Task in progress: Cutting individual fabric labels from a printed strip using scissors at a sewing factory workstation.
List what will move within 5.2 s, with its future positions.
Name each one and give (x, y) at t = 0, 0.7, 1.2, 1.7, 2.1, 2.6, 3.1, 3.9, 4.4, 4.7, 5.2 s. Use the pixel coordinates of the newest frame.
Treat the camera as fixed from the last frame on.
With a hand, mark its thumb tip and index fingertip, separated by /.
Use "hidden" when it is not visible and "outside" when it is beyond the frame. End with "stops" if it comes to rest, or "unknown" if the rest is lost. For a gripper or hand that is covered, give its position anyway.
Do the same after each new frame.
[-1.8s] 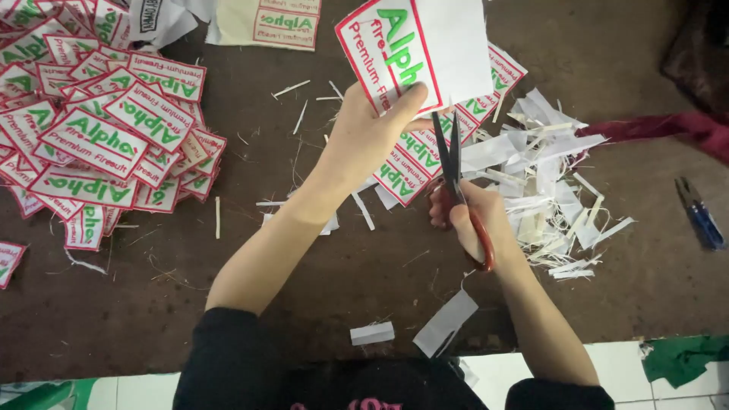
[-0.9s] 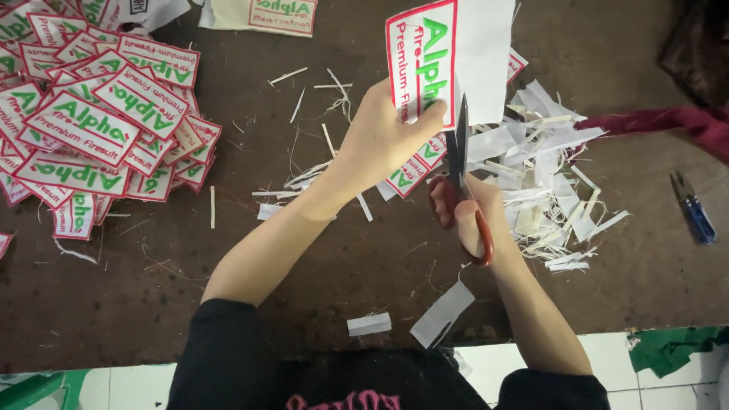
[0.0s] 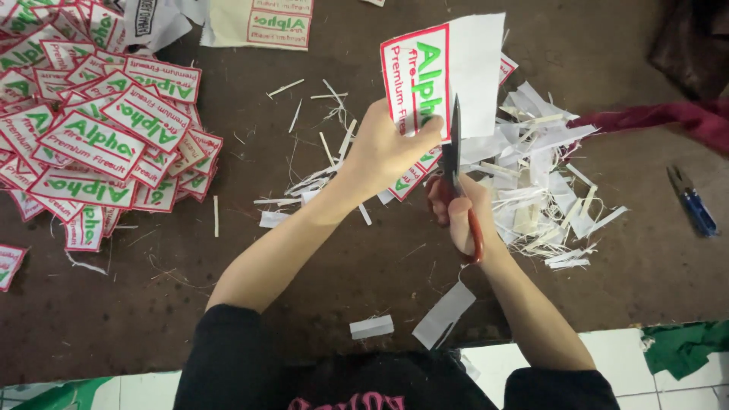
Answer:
red-handled scissors: (454, 182) (456, 183) (462, 179) (464, 181) (462, 182) (470, 180) (467, 181) (479, 157) (529, 153) (492, 176) (461, 187)
Alpha fabric label: (417, 87) (421, 101) (436, 117) (433, 122) (428, 134) (442, 149) (437, 151) (424, 125) (451, 144) (400, 104) (393, 104)
white fabric offcut: (476, 76) (482, 97) (496, 110) (491, 107) (482, 120) (499, 134) (490, 132) stops
left hand: (437, 121)/(429, 130) (442, 118)/(433, 125) (455, 134)/(447, 136) (453, 126)/(444, 128) (446, 113)/(439, 122) (462, 137)/(453, 139) (460, 115)/(454, 119) (429, 94)/(431, 101) (476, 177)/(471, 180) (445, 131)/(451, 124) (450, 134)/(458, 110)
right hand: (466, 199)/(432, 201) (466, 199)/(433, 202) (473, 194)/(434, 200) (466, 197)/(444, 214) (464, 195)/(438, 211) (476, 196)/(444, 202) (462, 192)/(446, 208) (502, 159)/(450, 191) (487, 163)/(480, 176) (491, 171)/(448, 202) (462, 200)/(435, 205)

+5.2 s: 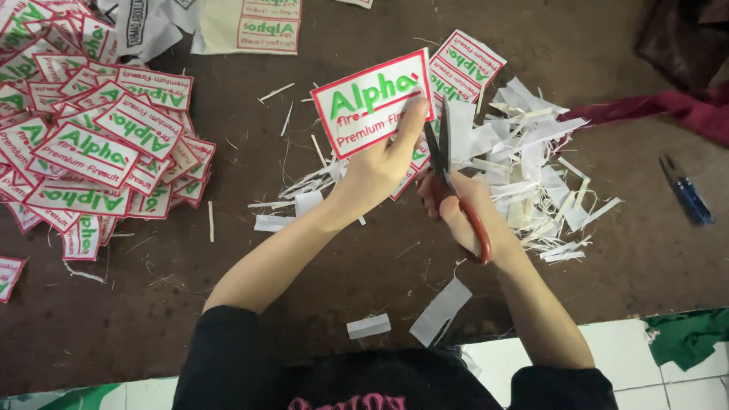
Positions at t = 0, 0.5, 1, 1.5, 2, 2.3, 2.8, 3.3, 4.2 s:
Alpha fabric label: (374, 104) (385, 113) (387, 116) (392, 119) (394, 123) (399, 134) (408, 147) (408, 157) (388, 126)
left hand: (433, 131)/(438, 107) (422, 123)/(441, 103) (420, 128)/(444, 109) (430, 128)/(454, 107) (439, 136)/(454, 115) (444, 145)/(457, 127) (450, 148)/(457, 130) (449, 152)/(452, 134) (437, 135)/(437, 118)
right hand: (445, 196)/(422, 202) (454, 190)/(423, 201) (466, 197)/(426, 214) (453, 203)/(424, 212) (457, 199)/(430, 221) (460, 194)/(429, 222) (461, 202)/(430, 217) (467, 203)/(436, 218) (450, 197)/(422, 214)

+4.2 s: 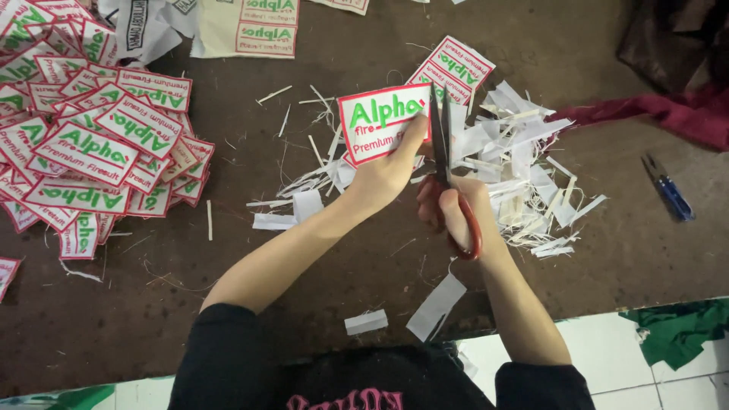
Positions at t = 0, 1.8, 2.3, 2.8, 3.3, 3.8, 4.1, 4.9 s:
red-handled scissors: (444, 179) (461, 153) (470, 154) (464, 167) (430, 173) (450, 173) (454, 164) (452, 164)
Alpha fabric label: (386, 123) hidden (115, 101) stops
strip of printed Alpha labels: (444, 80) (444, 80) (444, 80) (434, 151) (428, 129) (428, 48) (448, 21) (462, 57)
Alpha fabric label: hidden (376, 167) (376, 167) (370, 141) (376, 126) (375, 85) (393, 82) (415, 97)
left hand: (433, 130)/(433, 113) (100, 107)/(45, 81) (380, 160)/(344, 140) (369, 112)/(355, 120) (384, 128)/(385, 120) (381, 86)/(377, 63) (396, 57)/(407, 71) (414, 77)/(413, 91)
right hand: (446, 187)/(419, 206) (474, 153)/(437, 182) (477, 145)/(445, 178) (476, 150)/(437, 187) (448, 164)/(413, 214) (455, 171)/(458, 218) (467, 169)/(442, 200) (470, 170)/(444, 195)

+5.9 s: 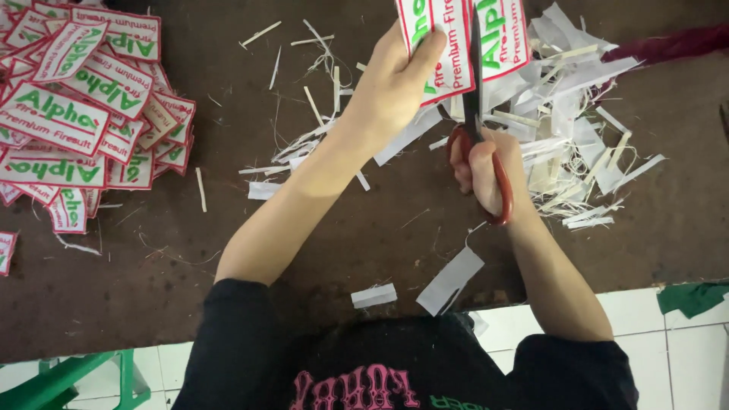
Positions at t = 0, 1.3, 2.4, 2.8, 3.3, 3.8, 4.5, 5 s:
red-handled scissors: (475, 131) (471, 319) (468, 322) (462, 312) (447, 310) (456, 299) (455, 295) (458, 288)
strip of printed Alpha labels: (502, 34) (503, 212) (477, 203) (478, 190) (461, 184) (443, 171) (442, 175) (432, 167)
Alpha fabric label: (439, 48) (431, 249) (422, 260) (421, 248) (417, 246) (418, 250) (414, 252) (413, 255)
left hand: (439, 32)/(455, 38) (446, 263)/(452, 243) (440, 273)/(444, 259) (440, 261)/(441, 244) (429, 255)/(431, 243) (429, 257)/(430, 247) (429, 246)/(429, 237) (417, 237)/(419, 235)
right hand: (484, 132)/(464, 172) (492, 373)/(443, 307) (479, 379)/(441, 318) (442, 354)/(460, 302) (462, 351)/(431, 335) (457, 345)/(454, 337) (462, 344)/(452, 325) (450, 318)/(452, 318)

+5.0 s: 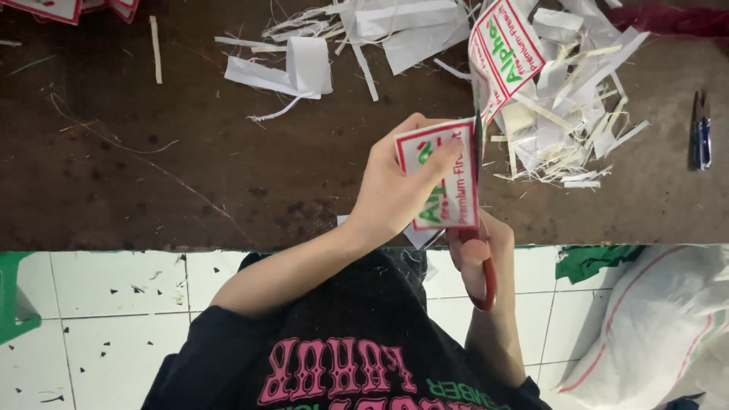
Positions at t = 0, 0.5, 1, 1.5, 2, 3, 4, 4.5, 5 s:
red-handled scissors: (477, 216) (476, 205) (474, 207) (476, 210) (496, 227) (495, 234) (495, 234) (498, 238) (492, 233)
strip of printed Alpha labels: (503, 63) (507, 61) (504, 63) (463, 91) stops
Alpha fabric label: (439, 174) (436, 185) (432, 188) (426, 176) (416, 182) (420, 197) (417, 207) (417, 211) (416, 219)
left hand: (459, 150)/(455, 150) (455, 155)/(448, 160) (453, 157)/(445, 161) (450, 156)/(443, 157) (436, 170)/(452, 166) (432, 195)/(443, 201) (438, 198)/(445, 191) (439, 204)/(435, 202) (442, 208)/(458, 203)
right hand: (478, 243)/(454, 250) (480, 241)/(448, 246) (483, 247)/(446, 240) (486, 233)/(448, 243) (484, 273)/(499, 236) (481, 284)/(505, 228) (488, 289)/(511, 249) (476, 288)/(527, 259) (469, 285)/(520, 254)

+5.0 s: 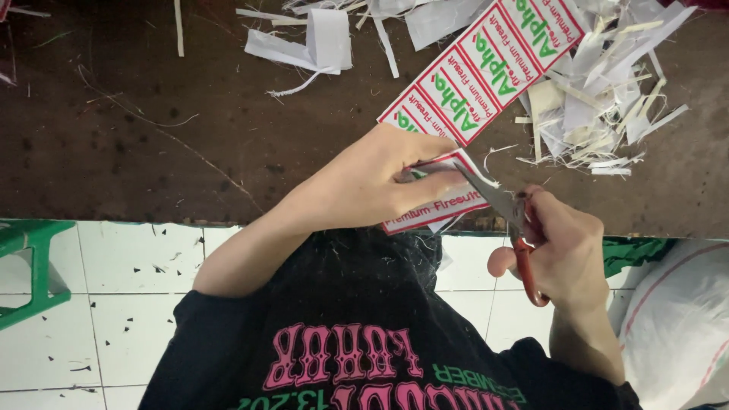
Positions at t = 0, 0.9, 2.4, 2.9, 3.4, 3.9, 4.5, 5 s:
red-handled scissors: (514, 214) (513, 215) (528, 217) (573, 204) (493, 221) (524, 212) (519, 209) (516, 213)
Alpha fabric label: (436, 191) (450, 190) (457, 206) (494, 194) (456, 164) (422, 139) (423, 147) (419, 155)
left hand: (464, 179)/(481, 176) (465, 181)/(497, 174) (483, 194)/(454, 209) (473, 153)/(484, 171) (497, 175)/(531, 147) (460, 149)/(473, 145) (474, 169)/(475, 185) (470, 174)/(471, 197)
right hand: (488, 266)/(542, 238) (491, 267)/(522, 201) (526, 265)/(506, 221) (511, 195)/(512, 219) (465, 263)/(469, 236) (491, 247)/(544, 197) (484, 250)/(535, 206) (491, 263)/(527, 203)

